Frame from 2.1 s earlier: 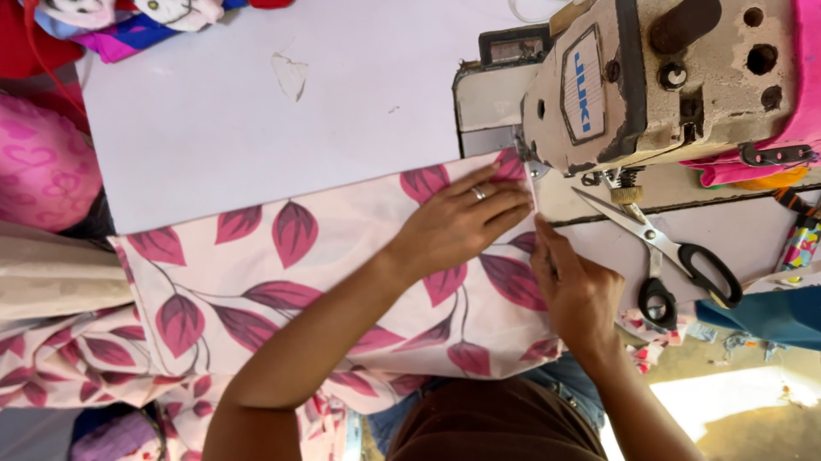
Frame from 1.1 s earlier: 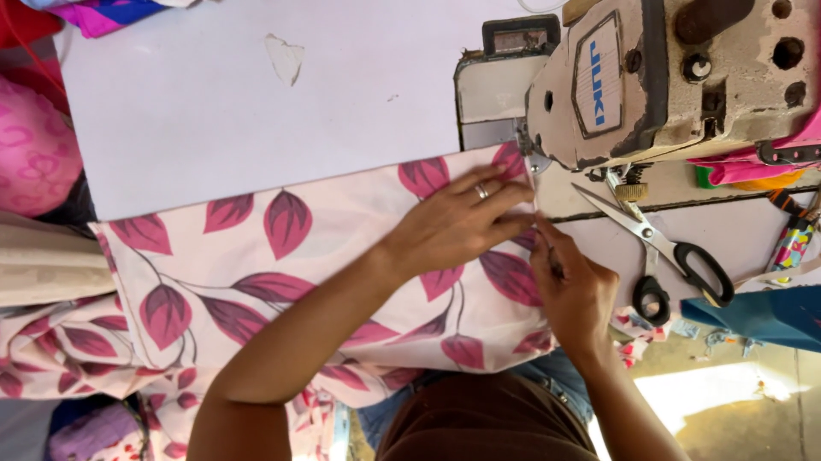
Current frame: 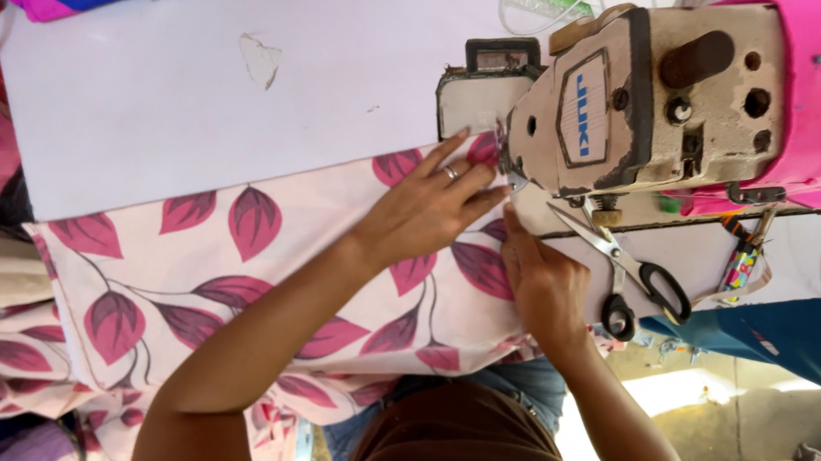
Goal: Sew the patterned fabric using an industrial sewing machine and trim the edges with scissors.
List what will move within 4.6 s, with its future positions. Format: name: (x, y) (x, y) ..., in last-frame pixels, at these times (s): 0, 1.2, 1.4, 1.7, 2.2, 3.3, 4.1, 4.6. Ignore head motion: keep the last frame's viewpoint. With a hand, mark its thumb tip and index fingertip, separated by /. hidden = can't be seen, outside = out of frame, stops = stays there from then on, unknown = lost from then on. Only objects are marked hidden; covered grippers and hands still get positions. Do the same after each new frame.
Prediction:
left hand: (491, 196)/(501, 194) (485, 193)/(490, 196) (495, 211)/(504, 211) (499, 226)/(503, 226) (499, 227)/(502, 225) (511, 227)/(508, 223) (484, 235)/(498, 217) (516, 226)/(523, 233)
right hand: (511, 239)/(505, 212) (515, 258)/(514, 258) (516, 257)/(517, 259) (523, 252)/(523, 239) (516, 260)/(510, 237) (518, 262)/(512, 227) (521, 274)/(525, 257) (531, 275)/(528, 258)

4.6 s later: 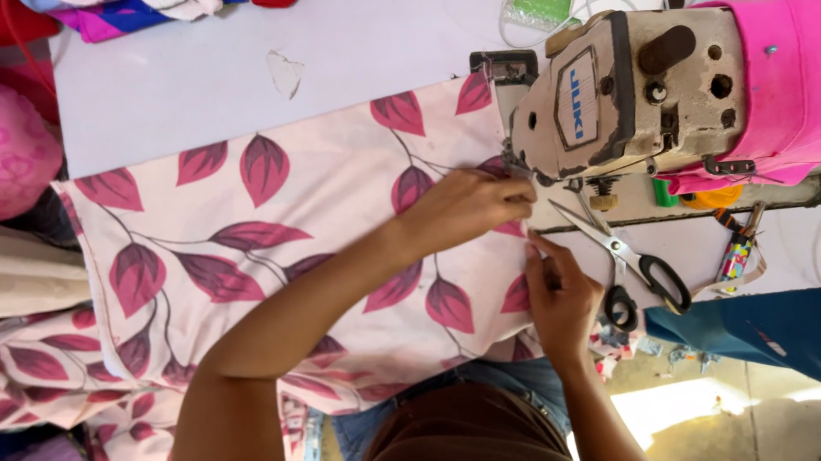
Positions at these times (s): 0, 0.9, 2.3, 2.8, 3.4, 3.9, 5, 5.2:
pink leaf-patterned fabric: (312, 248) (318, 235) (314, 235) (320, 233) (288, 251) (292, 227) (306, 215) (307, 208)
left hand: (520, 202)/(527, 210) (511, 190)/(508, 193) (516, 192)/(517, 187) (515, 192)/(507, 192) (374, 241)/(329, 187) (222, 184)/(167, 136) (521, 251)/(514, 243) (513, 270)/(518, 262)
right hand: (536, 252)/(532, 235) (523, 225)/(531, 214) (525, 225)/(517, 207) (527, 214)/(517, 198) (518, 276)/(529, 243) (521, 278)/(525, 251) (510, 216)/(513, 221) (517, 215)/(521, 219)

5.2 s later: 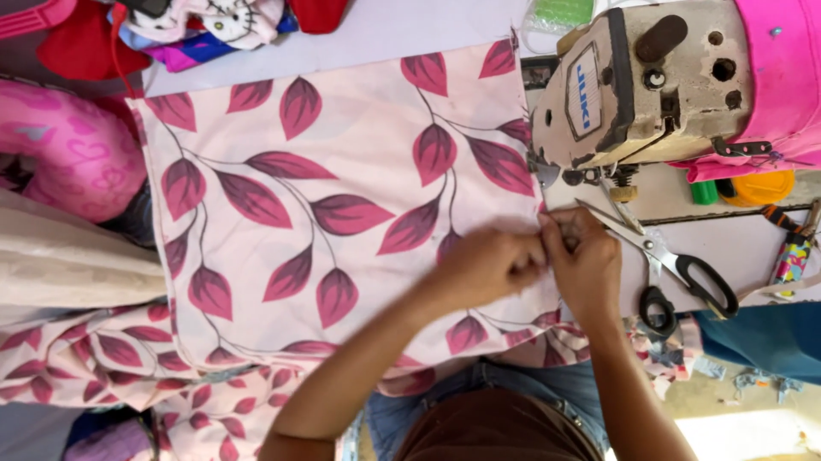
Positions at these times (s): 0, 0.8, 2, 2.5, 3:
left hand: (538, 271)/(544, 264) (529, 198)/(539, 195) (529, 208)/(538, 209) (527, 199)/(536, 197) (535, 200)/(546, 191)
right hand: (543, 218)/(547, 223) (548, 221)/(548, 202) (550, 222)/(548, 206) stops

